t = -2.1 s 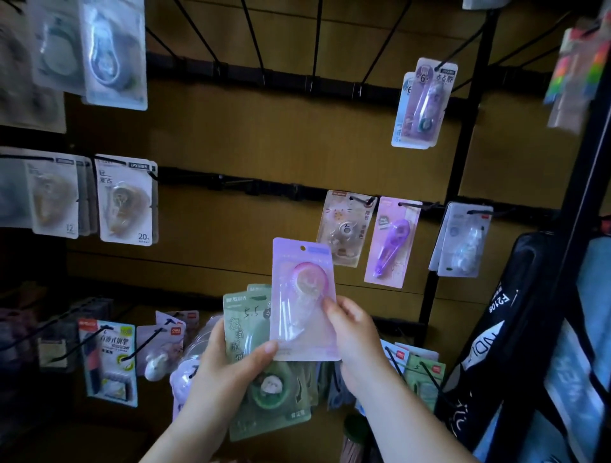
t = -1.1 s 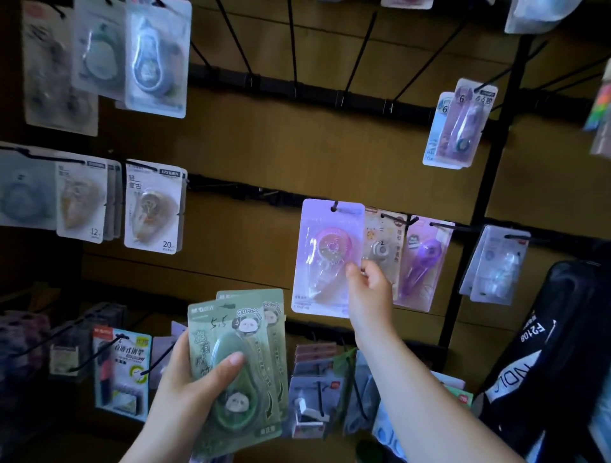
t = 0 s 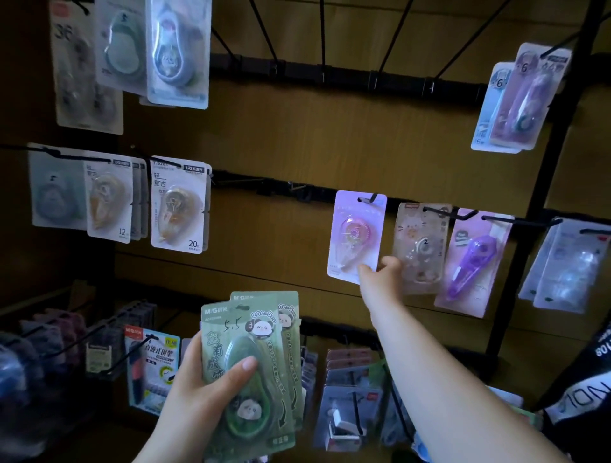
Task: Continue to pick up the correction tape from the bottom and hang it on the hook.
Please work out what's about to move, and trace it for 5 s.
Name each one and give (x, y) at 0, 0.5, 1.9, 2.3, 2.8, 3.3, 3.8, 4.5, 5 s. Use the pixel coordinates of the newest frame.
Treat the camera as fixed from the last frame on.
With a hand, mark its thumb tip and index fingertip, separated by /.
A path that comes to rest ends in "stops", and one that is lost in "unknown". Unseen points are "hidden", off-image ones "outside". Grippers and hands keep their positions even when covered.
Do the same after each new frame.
green correction tape with cartoon face: (292, 344) (309, 337) (295, 235) (299, 228) (290, 218) (290, 218) (290, 218) hidden hidden
green correction tape marked 5.5: (248, 377) (259, 366) (212, 377) (211, 376) (237, 336) (283, 252) (284, 249) (286, 232) (274, 231)
left hand: (265, 408)/(253, 325) (287, 356)/(259, 320) (193, 351)/(194, 342) (197, 348)/(199, 336) (225, 315)/(223, 304) (270, 260)/(242, 220) (268, 247)/(251, 218) (279, 252)/(255, 221) (281, 442)/outside
right hand: (364, 264)/(371, 260) (298, 327)/(283, 345) (319, 223)/(313, 234) (320, 215)/(316, 222) (247, 259)/(249, 269) (310, 186)/(308, 198) (312, 190)/(310, 200) (318, 212)/(320, 202) (354, 379)/(338, 371)

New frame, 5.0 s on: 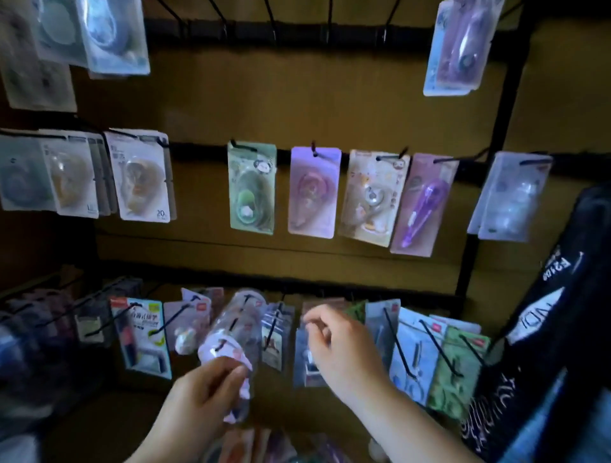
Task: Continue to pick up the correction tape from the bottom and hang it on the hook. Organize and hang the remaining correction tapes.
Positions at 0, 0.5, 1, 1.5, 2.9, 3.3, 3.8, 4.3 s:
purple pen-style correction tape on pink card: hidden outside (334, 457) (333, 439) outside outside outside (377, 454)
turquoise correction tape on white 7m card: hidden outside outside outside (307, 458) (305, 451) stops
left hand: (245, 371)/(259, 388) outside outside/(298, 452) outside outside outside outside outside
right hand: (307, 313)/(296, 309) outside outside (340, 451)/(355, 455) outside outside outside (366, 459)/(365, 455)

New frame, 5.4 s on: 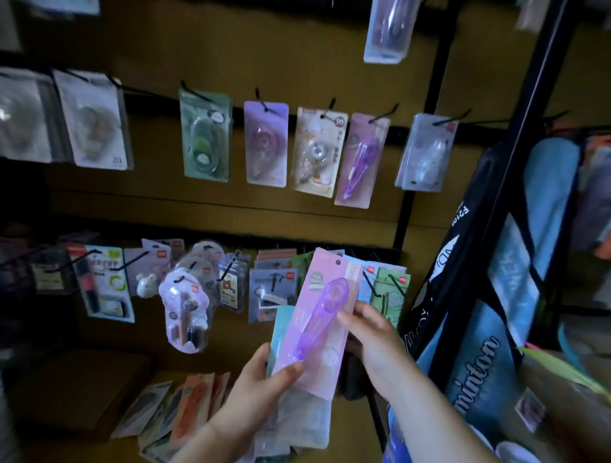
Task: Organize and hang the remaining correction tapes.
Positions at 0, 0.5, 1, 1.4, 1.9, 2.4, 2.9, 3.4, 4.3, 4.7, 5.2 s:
purple pen-style correction tape on pink card: (318, 323) (361, 236) (399, 168) (391, 163) (386, 166) (383, 173) (370, 167) (365, 157) stops
teal correction tape on teal-white gradient card: (298, 401) (340, 287) (322, 228) (297, 221) (300, 222) (292, 227) (250, 186) (274, 164) (245, 122) (247, 133) (259, 139)
left hand: (310, 371)/(302, 356) (334, 293)/(326, 280) (317, 262)/(313, 251) (302, 251)/(294, 241) (304, 251)/(295, 240) (297, 252)/(288, 240) (268, 221)/(251, 204) (281, 190)/(266, 165) (255, 150)/(227, 118) (252, 162)/(230, 142) (262, 172)/(249, 177)
right hand: (328, 314)/(330, 305) (384, 222)/(381, 222) (422, 156)/(417, 149) (413, 148)/(409, 142) (407, 149)/(394, 152) (406, 156)/(399, 157) (390, 151)/(382, 154) (293, 151)/(294, 147) (275, 99)/(277, 95) (274, 111)/(274, 108) (280, 117)/(282, 118)

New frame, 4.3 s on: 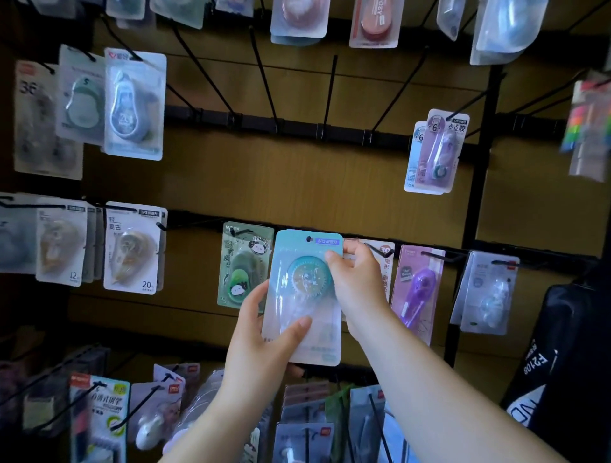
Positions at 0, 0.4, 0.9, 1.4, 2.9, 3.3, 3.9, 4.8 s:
teal correction tape on teal-white gradient card: (305, 297) (300, 288) (307, 275) (303, 270) stops
left hand: (308, 313)/(280, 279) (296, 308)/(271, 280) (301, 303)/(285, 306) outside outside outside outside outside
right hand: (327, 246)/(329, 241) (321, 250)/(321, 247) (323, 247)/(323, 245) (345, 398)/(344, 413) outside outside outside outside

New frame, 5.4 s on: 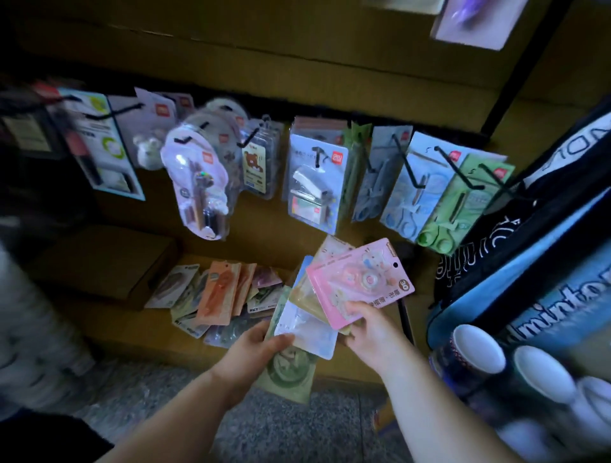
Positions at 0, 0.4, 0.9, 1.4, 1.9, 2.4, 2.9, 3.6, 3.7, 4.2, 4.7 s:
pink cartoon correction tape pack: (360, 283) (410, 334) hidden hidden hidden hidden hidden hidden hidden hidden hidden
yellow cartoon correction tape pack: (315, 279) (345, 311) (431, 194) outside outside outside outside outside outside outside outside
blue correction tape on blue-white card: (307, 327) (330, 371) (389, 319) (320, 221) (240, 98) (177, 48) (227, 31) (266, 65) (266, 61) (271, 47) (272, 80)
green panda correction tape pack: (289, 363) (307, 423) (372, 377) (320, 329) (216, 156) (154, 84) (214, 60) (260, 95) (258, 90) (264, 70) (264, 103)
left hand: (293, 336)/(298, 328) (315, 387)/(322, 371) (336, 288)/(374, 287) (334, 81)/(329, 131) outside/(260, 69) outside/(196, 29) outside/(235, 26) (257, 21)/outside (253, 16)/outside outside/(256, 9) (263, 26)/(256, 21)
right hand: (337, 305)/(334, 292) (371, 348)/(366, 330) (469, 267)/(471, 251) (412, 124)/(405, 83) (377, 57)/(368, 12) outside outside outside outside outside outside

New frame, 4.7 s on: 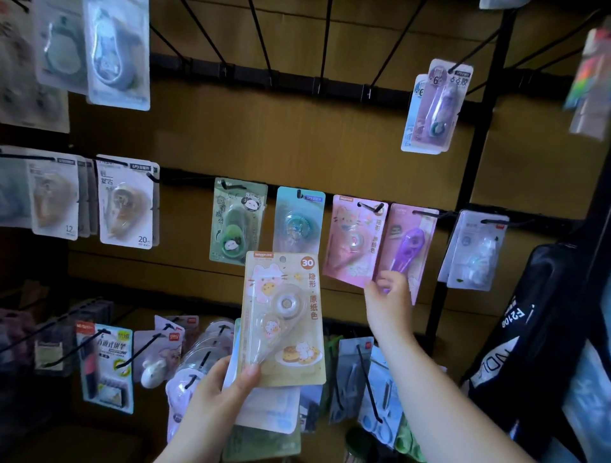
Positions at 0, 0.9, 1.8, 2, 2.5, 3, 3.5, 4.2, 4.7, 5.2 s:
yellow cartoon correction tape pack: (282, 319) (391, 259) (368, 250) (359, 244) (361, 220) stops
blue correction tape on blue-white card: (266, 405) (309, 367) (286, 358) (276, 362) (275, 361) (302, 375) (319, 265) (295, 250) (297, 242) (298, 233)
green panda correction tape pack: (263, 443) outside (281, 451) (270, 458) (268, 457) outside (243, 399) (195, 393) (199, 387) hidden
left hand: (262, 350)/(258, 354) (335, 438)/(307, 358) (291, 388)/(280, 353) (284, 401)/(269, 353) (284, 411)/(263, 360) outside/(289, 369) outside/(258, 363) outside/(214, 359) (207, 452)/(218, 355) unknown
right hand: (367, 277)/(373, 272) (427, 242)/(406, 252) (399, 239)/(395, 258) (388, 234)/(377, 240) (302, 317)/(304, 320) (314, 346)/(324, 336) (337, 234)/(343, 230) (309, 220)/(314, 218) (310, 215)/(315, 214) (311, 220)/(321, 212)

